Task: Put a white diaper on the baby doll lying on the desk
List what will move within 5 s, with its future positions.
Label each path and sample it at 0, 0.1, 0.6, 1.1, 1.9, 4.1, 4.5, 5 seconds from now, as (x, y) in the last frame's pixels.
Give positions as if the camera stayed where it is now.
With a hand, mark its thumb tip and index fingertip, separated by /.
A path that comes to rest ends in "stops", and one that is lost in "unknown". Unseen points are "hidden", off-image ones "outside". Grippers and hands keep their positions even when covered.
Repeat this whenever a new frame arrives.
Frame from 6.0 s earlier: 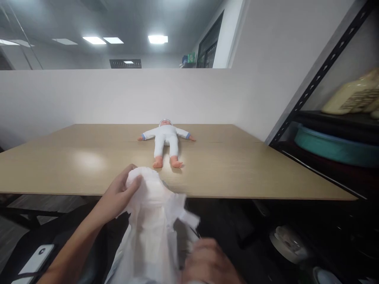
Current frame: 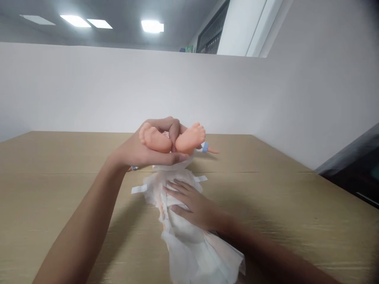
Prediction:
baby doll in white outfit: (173, 150) (173, 149) (173, 152) (173, 152) (171, 153) (170, 153) (171, 153) (173, 163)
white diaper: (187, 225) (186, 223) (182, 218) (177, 217) (176, 213) (176, 212) (168, 211) (165, 226)
left hand: (185, 160)/(164, 147) (186, 159)/(166, 146) (185, 166)/(165, 150) (185, 169)/(166, 153) (184, 160)/(162, 146) (187, 161)/(162, 144) (182, 167)/(165, 154) (187, 213)/(182, 208)
right hand: (172, 209)/(165, 188) (171, 205)/(164, 185) (169, 197)/(163, 187) (159, 219)/(153, 195) (161, 214)/(155, 192) (159, 208)/(161, 178) (148, 234)/(150, 201) (148, 233)/(149, 213)

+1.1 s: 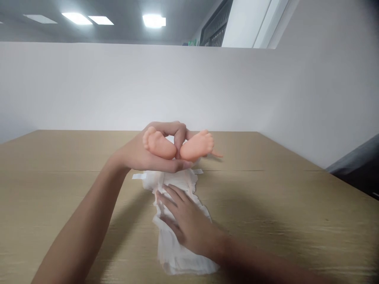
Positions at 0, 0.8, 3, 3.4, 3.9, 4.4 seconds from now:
baby doll in white outfit: (176, 151) (175, 153) (173, 155) (174, 152) (183, 164) (180, 166)
white diaper: (180, 216) (180, 212) (179, 210) (172, 210) (169, 224) (180, 195)
left hand: (190, 170)/(169, 154) (188, 161)/(165, 146) (191, 163)/(166, 145) (186, 169)/(169, 155) (191, 215)/(186, 210) (193, 254)/(188, 252)
right hand: (163, 218)/(156, 194) (165, 213)/(159, 191) (163, 207)/(164, 177) (152, 232)/(153, 200) (152, 232)/(152, 212) (159, 276)/(155, 251)

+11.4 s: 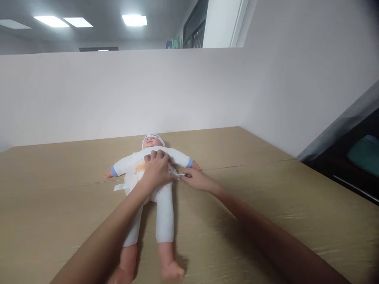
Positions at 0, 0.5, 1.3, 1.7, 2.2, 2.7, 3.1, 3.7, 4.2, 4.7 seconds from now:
white diaper: (147, 176) (149, 182) (150, 183) (149, 182) (149, 182) (150, 182) (146, 179) (149, 183) (150, 189) (152, 190)
left hand: (173, 174)/(169, 162) (170, 170)/(169, 156) (164, 168)/(167, 160) (158, 167)/(167, 158) (160, 164)/(166, 155) (155, 162)/(162, 156) (118, 173)/(119, 172) (125, 187)/(122, 185) (124, 185)/(121, 191) (125, 185)/(124, 190)
right hand: (177, 177)/(186, 181) (165, 159)/(171, 167) (163, 164)/(170, 172) (163, 163)/(168, 171) (160, 160)/(162, 172) (160, 166)/(165, 166) (161, 172)/(154, 167) (141, 179)/(133, 171) (139, 192)/(121, 193) (131, 197)/(127, 196)

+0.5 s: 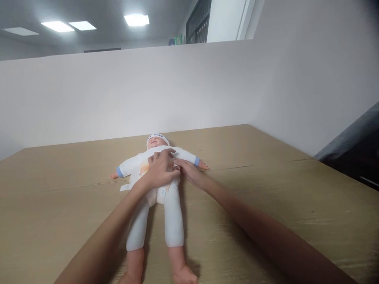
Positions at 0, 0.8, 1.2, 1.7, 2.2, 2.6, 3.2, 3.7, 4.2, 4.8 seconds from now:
white diaper: (155, 183) (156, 184) (155, 183) (155, 182) (155, 183) (152, 180) (155, 184) (156, 191) (158, 191) (159, 192)
left hand: (177, 170)/(175, 156) (170, 169)/(174, 160) (164, 168)/(173, 158) (166, 164)/(172, 155) (161, 162)/(168, 156) (124, 174)/(125, 173) (131, 187)/(128, 185) (130, 186)/(127, 192) (131, 186)/(130, 191) (135, 184)/(134, 189)
right hand: (171, 159)/(178, 168) (170, 164)/(176, 173) (169, 163)/(174, 172) (165, 160)/(169, 173) (166, 167)/(171, 166) (168, 172)/(160, 168) (147, 180)/(138, 172) (146, 194)/(128, 194) (137, 199)/(133, 197) (135, 184)/(137, 188)

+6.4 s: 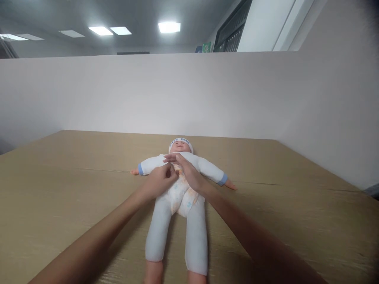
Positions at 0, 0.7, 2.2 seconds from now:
left hand: (176, 173)/(170, 178) (178, 213)/(173, 205) (171, 217)/(175, 217)
right hand: (176, 155)/(164, 158) (183, 244)/(182, 252) (202, 224)/(191, 214)

